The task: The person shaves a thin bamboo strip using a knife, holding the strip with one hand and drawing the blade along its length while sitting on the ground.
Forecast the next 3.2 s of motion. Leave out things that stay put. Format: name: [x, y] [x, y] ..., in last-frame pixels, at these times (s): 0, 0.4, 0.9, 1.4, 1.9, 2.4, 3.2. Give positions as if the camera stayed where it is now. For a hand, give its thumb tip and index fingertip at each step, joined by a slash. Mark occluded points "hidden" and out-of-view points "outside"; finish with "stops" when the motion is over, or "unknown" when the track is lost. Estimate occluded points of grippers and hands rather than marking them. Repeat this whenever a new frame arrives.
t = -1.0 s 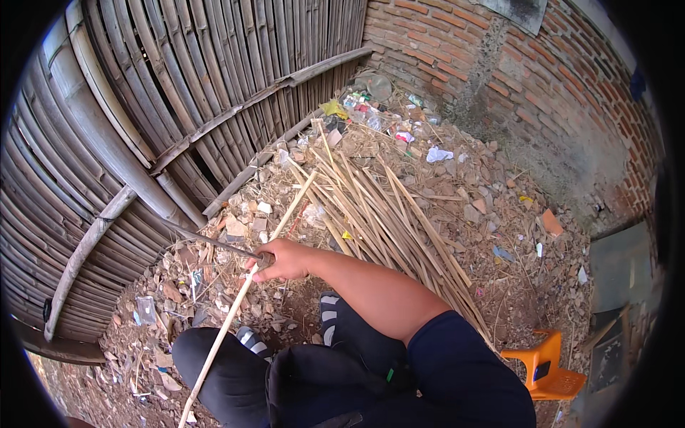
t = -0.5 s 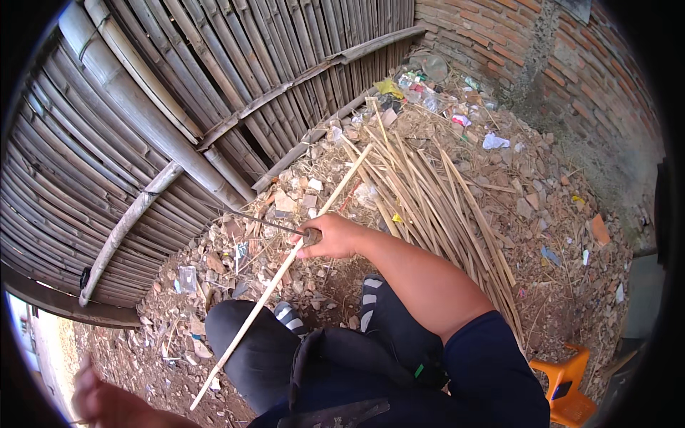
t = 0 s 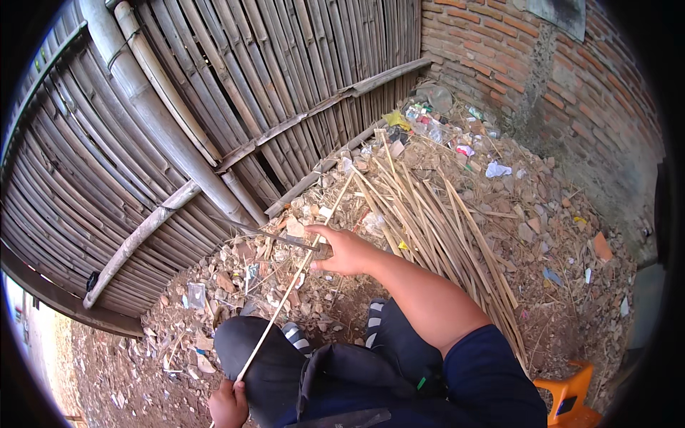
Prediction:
long dark knife: [278, 238] [283, 267] [300, 222] [289, 246] [278, 271] [288, 251] [294, 244]
right hand: [313, 267]/[310, 236] [332, 275]/[336, 261] [335, 257]/[342, 246] [336, 267]/[339, 251] [328, 277]/[330, 260] [332, 269]/[334, 255] [335, 270]/[339, 255]

